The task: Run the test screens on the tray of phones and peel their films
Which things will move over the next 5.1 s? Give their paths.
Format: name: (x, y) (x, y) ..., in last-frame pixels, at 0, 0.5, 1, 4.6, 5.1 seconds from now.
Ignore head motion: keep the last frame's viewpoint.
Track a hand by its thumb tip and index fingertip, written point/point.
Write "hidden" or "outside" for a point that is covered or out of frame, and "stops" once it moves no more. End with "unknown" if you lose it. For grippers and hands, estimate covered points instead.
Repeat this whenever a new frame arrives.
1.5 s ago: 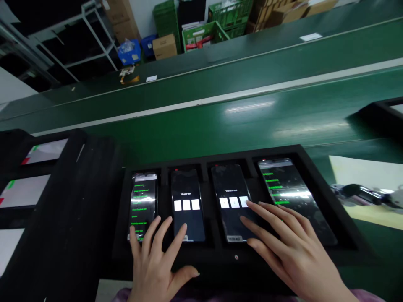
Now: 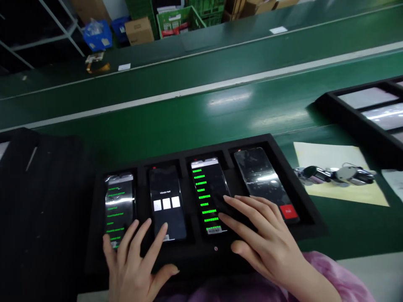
black foam tray of four phones: (190, 201) (190, 201) (190, 201) (188, 192) (193, 202)
left hand: (173, 258)/(165, 227) (190, 244)/(171, 203) (109, 253)/(96, 229) unknown
right hand: (230, 240)/(221, 216) (227, 222)/(214, 203) unknown

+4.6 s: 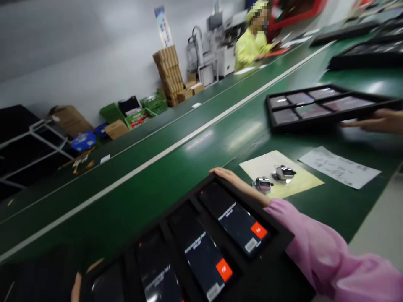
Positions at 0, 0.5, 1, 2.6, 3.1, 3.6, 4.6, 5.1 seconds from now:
black foam tray of four phones: (179, 260) (182, 272) stops
right hand: (215, 171)/(211, 173) (265, 266)/(249, 254) outside unknown

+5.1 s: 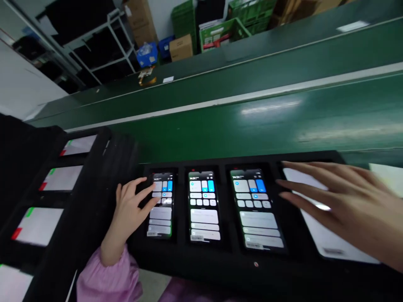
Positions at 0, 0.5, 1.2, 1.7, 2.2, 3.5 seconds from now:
black foam tray of four phones: (229, 210) (229, 210) (229, 210) (229, 210) (229, 210) (221, 153)
left hand: (154, 195)/(156, 186) (162, 190)/(163, 181) (190, 197)/(192, 186) (188, 195)/(193, 186) (191, 198)/(195, 186) (154, 174)/(140, 157)
right hand: (294, 198)/(278, 183) (248, 200)/(240, 185) (318, 198)/(293, 188) (273, 197)/(260, 180) (299, 196)/(279, 178) unknown

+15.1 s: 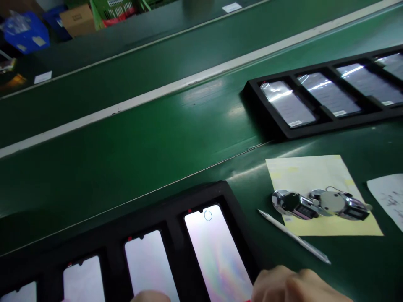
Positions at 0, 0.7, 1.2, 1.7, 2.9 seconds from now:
blue marker pen: hidden (291, 261) outside hidden hidden
clear screen film: (219, 258) (219, 258) (219, 258) (219, 258) outside

